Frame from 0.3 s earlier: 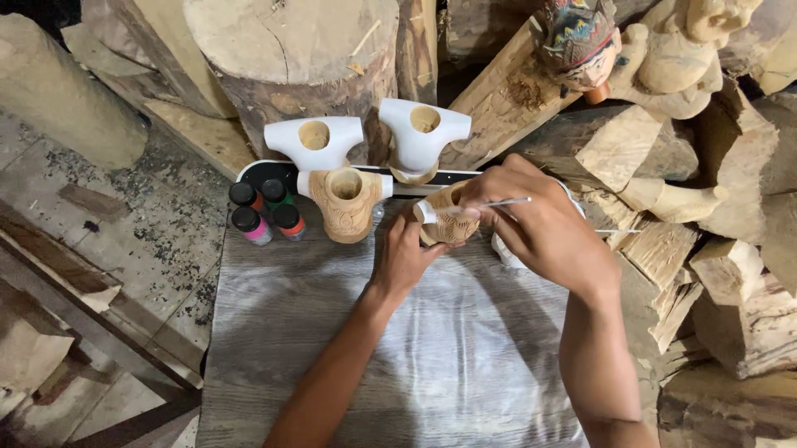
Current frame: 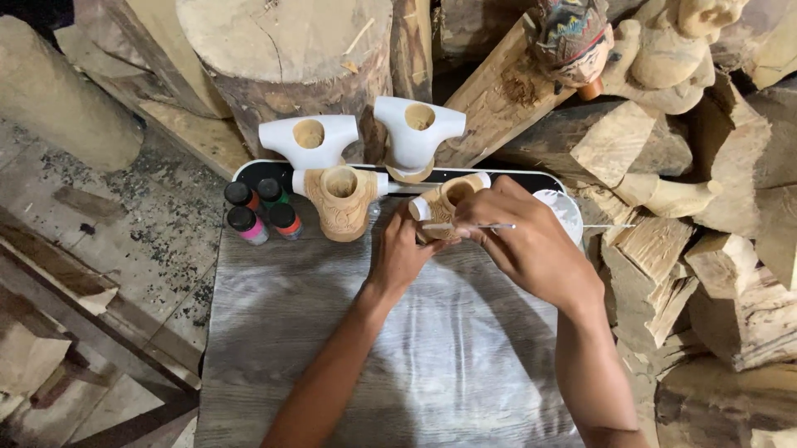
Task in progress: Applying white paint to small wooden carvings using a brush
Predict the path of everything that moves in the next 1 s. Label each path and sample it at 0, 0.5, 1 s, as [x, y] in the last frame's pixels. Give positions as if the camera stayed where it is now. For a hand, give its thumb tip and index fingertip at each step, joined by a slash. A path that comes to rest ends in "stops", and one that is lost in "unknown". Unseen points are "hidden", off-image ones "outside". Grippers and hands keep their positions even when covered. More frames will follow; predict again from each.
thin paintbrush: [470, 227] [475, 237] [514, 244]
right hand: [452, 229]/[460, 233] [457, 237]/[459, 241] [509, 245]/[507, 240]

